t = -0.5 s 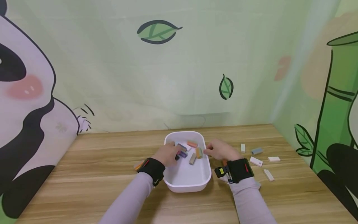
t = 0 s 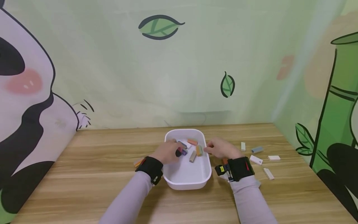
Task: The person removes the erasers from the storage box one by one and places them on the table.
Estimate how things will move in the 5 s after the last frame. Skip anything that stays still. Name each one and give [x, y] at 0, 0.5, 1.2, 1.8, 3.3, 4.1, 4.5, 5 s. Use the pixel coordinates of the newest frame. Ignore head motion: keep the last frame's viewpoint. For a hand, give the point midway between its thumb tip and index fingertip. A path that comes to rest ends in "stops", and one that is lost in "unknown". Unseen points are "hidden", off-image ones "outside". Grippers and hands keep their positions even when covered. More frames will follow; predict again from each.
black eraser: [178, 152] [156, 133] [88, 161] [87, 168] [84, 172] stops
left hand: [177, 151] [159, 135] [99, 156] [94, 163] [129, 149] [171, 152] [175, 147] [180, 147]

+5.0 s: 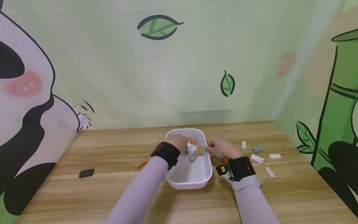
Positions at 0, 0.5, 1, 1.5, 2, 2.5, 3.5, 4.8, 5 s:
purple and green eraser: [186, 152] [184, 147] [182, 142] [180, 137] [145, 157] [149, 167] [152, 170] hidden hidden
left hand: [181, 147] [187, 144] [187, 141] [178, 137] [149, 153] [150, 164] [154, 166] [167, 144] [183, 139]

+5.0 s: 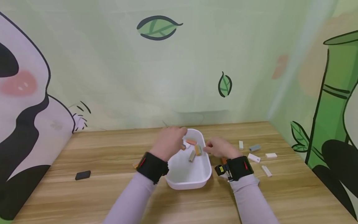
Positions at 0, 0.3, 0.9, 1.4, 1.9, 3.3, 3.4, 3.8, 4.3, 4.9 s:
left hand: [182, 139] [193, 146] [193, 150] [190, 149] [175, 132] [126, 152] [127, 151] [135, 138] [172, 127] [187, 140]

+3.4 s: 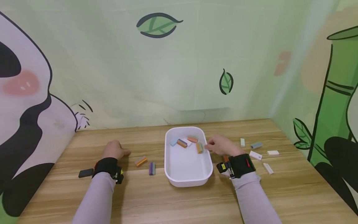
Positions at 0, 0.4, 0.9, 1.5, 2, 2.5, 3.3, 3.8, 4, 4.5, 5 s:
left hand: [129, 149] [136, 136] [173, 125] [188, 138] [182, 139] [181, 141] [181, 143] [172, 133] [159, 134] [130, 154] [124, 162]

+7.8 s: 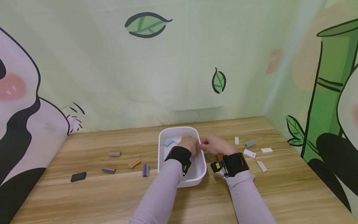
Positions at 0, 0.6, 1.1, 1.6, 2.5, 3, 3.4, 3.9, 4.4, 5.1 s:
orange and green eraser: hidden hidden hidden [116, 159] [107, 185] [106, 187] stops
left hand: [191, 148] [187, 139] [150, 141] [122, 160] [115, 180] [117, 179] [121, 163] [151, 135] [182, 137] [178, 142]

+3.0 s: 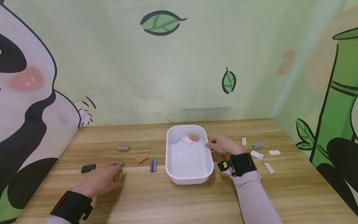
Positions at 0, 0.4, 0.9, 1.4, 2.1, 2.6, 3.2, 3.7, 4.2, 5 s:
pale pink eraser: [187, 140] [187, 140] [187, 140] hidden hidden hidden [165, 130] [135, 158] [130, 175] [133, 179]
left hand: [126, 173] [130, 158] [160, 132] [190, 135] [185, 140] [186, 135] [166, 131] [140, 155] [135, 170] [138, 175]

